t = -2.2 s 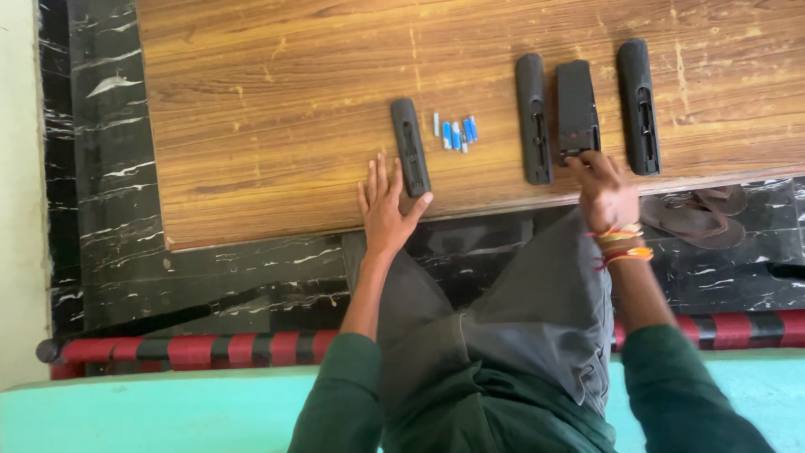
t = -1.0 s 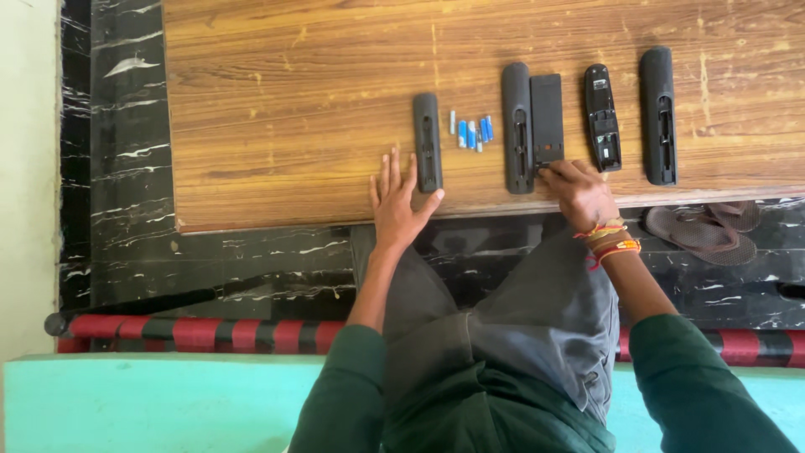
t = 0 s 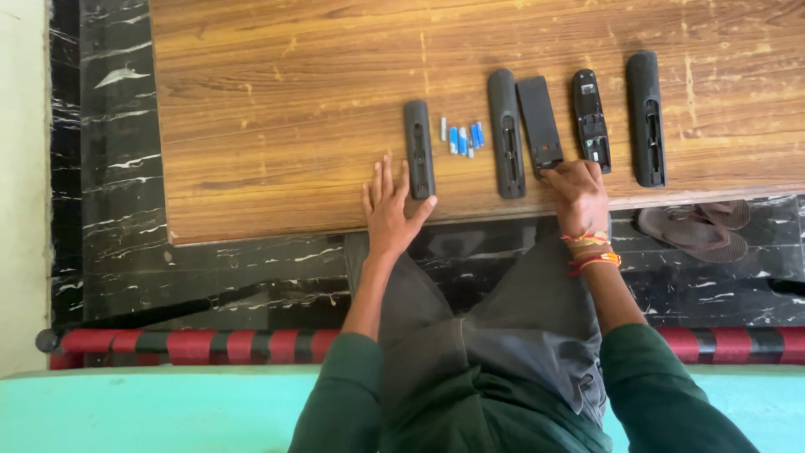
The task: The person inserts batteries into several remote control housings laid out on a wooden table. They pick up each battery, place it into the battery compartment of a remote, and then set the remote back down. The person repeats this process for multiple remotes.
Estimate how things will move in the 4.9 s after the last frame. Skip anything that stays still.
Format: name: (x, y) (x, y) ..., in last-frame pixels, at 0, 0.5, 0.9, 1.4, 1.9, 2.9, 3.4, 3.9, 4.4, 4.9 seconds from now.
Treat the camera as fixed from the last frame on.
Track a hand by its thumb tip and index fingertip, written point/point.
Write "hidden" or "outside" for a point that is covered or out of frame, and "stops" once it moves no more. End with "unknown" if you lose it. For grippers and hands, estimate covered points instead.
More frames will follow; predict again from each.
slim silver-gray battery: (470, 147) (470, 147) (470, 147) (470, 147) (473, 141) (491, 195) (483, 197) stops
left hand: (434, 201)/(403, 163) (435, 199)/(404, 161) (442, 211)/(398, 161) (444, 217)/(396, 161) (445, 218)/(397, 162) (458, 214)/(455, 196) (471, 205)/(469, 193) (465, 208)/(464, 196) stops
right hand: (559, 186)/(545, 170) (556, 185)/(547, 169) (493, 188)/(496, 184) (467, 160)/(470, 126) (465, 162)/(461, 131) (502, 201)/(498, 193) (498, 200)/(502, 192) (495, 201)/(493, 195) stops

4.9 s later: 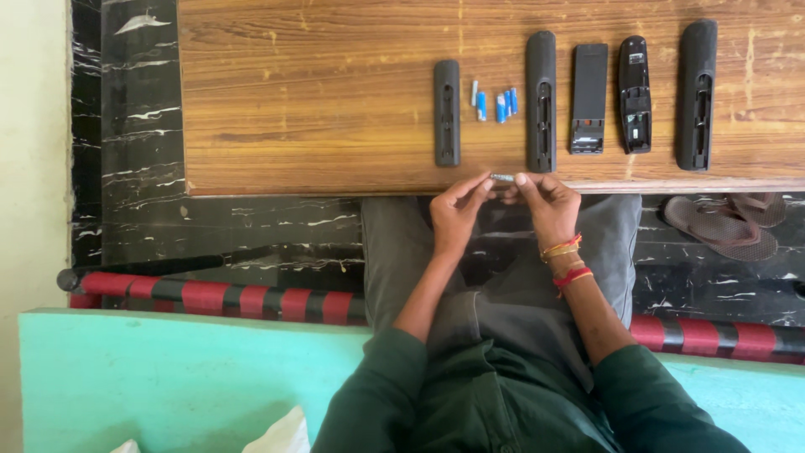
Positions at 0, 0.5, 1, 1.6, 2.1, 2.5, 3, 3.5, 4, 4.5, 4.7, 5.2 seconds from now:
slim silver-gray battery: (503, 177) (507, 182) (495, 184) (503, 188) (501, 183) (494, 187) (526, 172) (545, 137) (540, 142) stops
left hand: (489, 186)/(487, 172) (502, 190)/(500, 172) (482, 187)/(483, 173) (492, 195)/(498, 184) (483, 189)/(483, 179) (484, 189)/(484, 180) (496, 196)/(488, 173) (531, 235)/(533, 185) (527, 239)/(530, 183) stops
right hand: (520, 177)/(517, 179) (513, 190)/(499, 188) (513, 185)/(505, 192) (504, 195)/(503, 179) (506, 193)/(504, 182) (509, 190)/(504, 184) (526, 181)/(532, 158) (550, 126)/(553, 114) (546, 133)/(545, 121) (567, 145)/(542, 125) (564, 145)/(542, 125) (563, 166)/(550, 144)

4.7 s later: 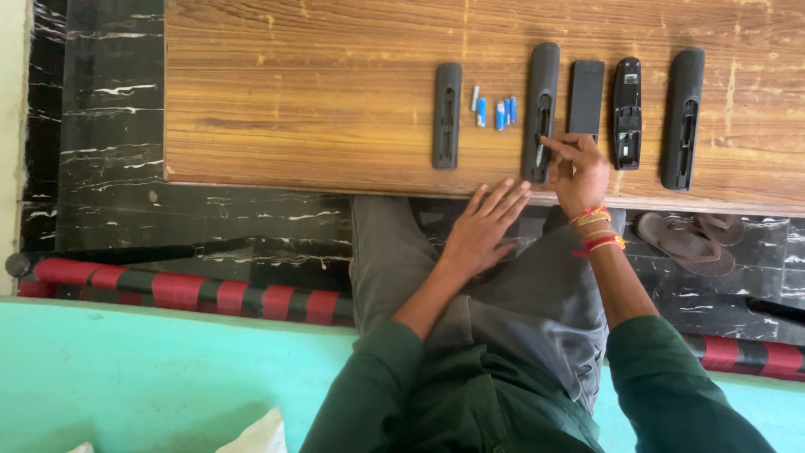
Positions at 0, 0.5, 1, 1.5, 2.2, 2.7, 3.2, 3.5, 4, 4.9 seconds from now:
slim silver-gray battery: (474, 97) (474, 97) (474, 97) (474, 97) (474, 97) (475, 98) (486, 94) (513, 170) (510, 192) (508, 194)
left hand: (517, 247)/(527, 192) (516, 246)/(529, 191) (518, 245)/(530, 189) (520, 245)/(530, 190) (516, 243)/(525, 187) (513, 245)/(521, 189) (514, 231)/(510, 188) (483, 188)/(486, 170) (497, 192)/(499, 183) (510, 202)/(509, 183)
right hand: (562, 158)/(544, 136) (563, 178)/(552, 155) (539, 189)/(550, 161) (542, 188)/(550, 160) (549, 182)/(563, 155) (474, 109)/(470, 96) (476, 110)/(488, 81) (499, 182)/(523, 155) (523, 202)/(531, 188) (512, 205)/(505, 194)

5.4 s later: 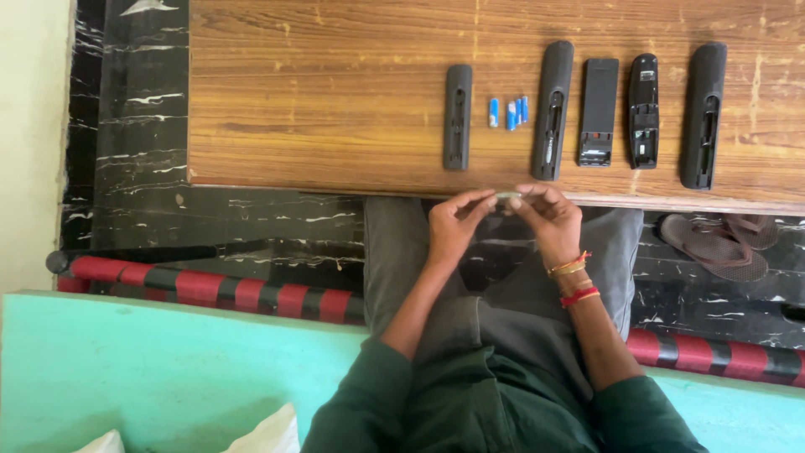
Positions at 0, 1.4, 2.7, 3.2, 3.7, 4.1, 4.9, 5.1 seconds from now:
slim silver-gray battery: (508, 195) (511, 195) (559, 120) (553, 116) stops
left hand: (493, 201)/(492, 190) (496, 204)/(496, 190) (490, 209)/(481, 175) stops
right hand: (517, 204)/(519, 191) (516, 200)/(517, 184) (568, 114)/(576, 105) (542, 128)/(559, 104) (529, 145)/(551, 109) (529, 146)/(548, 119) (528, 178)/(556, 147) (526, 180)/(556, 148)

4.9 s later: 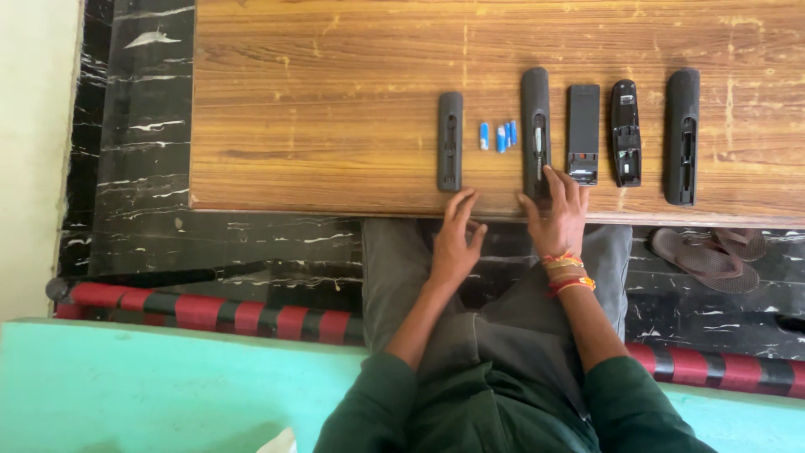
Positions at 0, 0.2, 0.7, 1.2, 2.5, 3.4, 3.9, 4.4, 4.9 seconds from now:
left hand: (485, 229)/(477, 191) (484, 229)/(476, 191) (483, 230)/(476, 192) (484, 229)/(478, 191) (483, 231)/(476, 192) (482, 232)/(477, 194) (483, 231)/(477, 193) (487, 227)/(477, 193) (475, 201)/(431, 165)
right hand: (522, 195)/(547, 165) (521, 197)/(547, 166) (520, 194)/(551, 166) (519, 195)/(539, 165) (516, 196)/(547, 165) (520, 168)/(544, 136) (517, 172)/(547, 137) (514, 201)/(570, 167) (517, 199)/(557, 168)

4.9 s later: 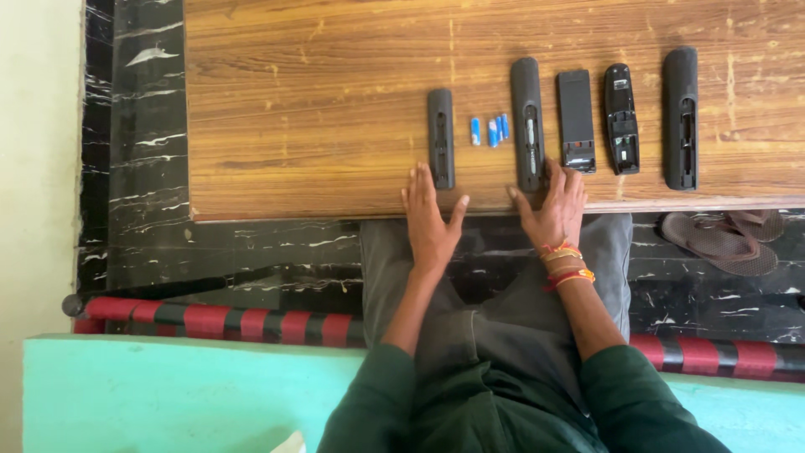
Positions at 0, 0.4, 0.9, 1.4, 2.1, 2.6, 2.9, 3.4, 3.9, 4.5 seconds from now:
right hand: (512, 192)/(551, 157) (509, 192)/(553, 158) (514, 190)/(548, 157) (512, 189)/(548, 154) (512, 190)/(549, 157) (508, 190)/(550, 155) (509, 190)/(549, 156) (509, 189)/(548, 156) (518, 176)/(527, 147) (503, 143)/(498, 111)

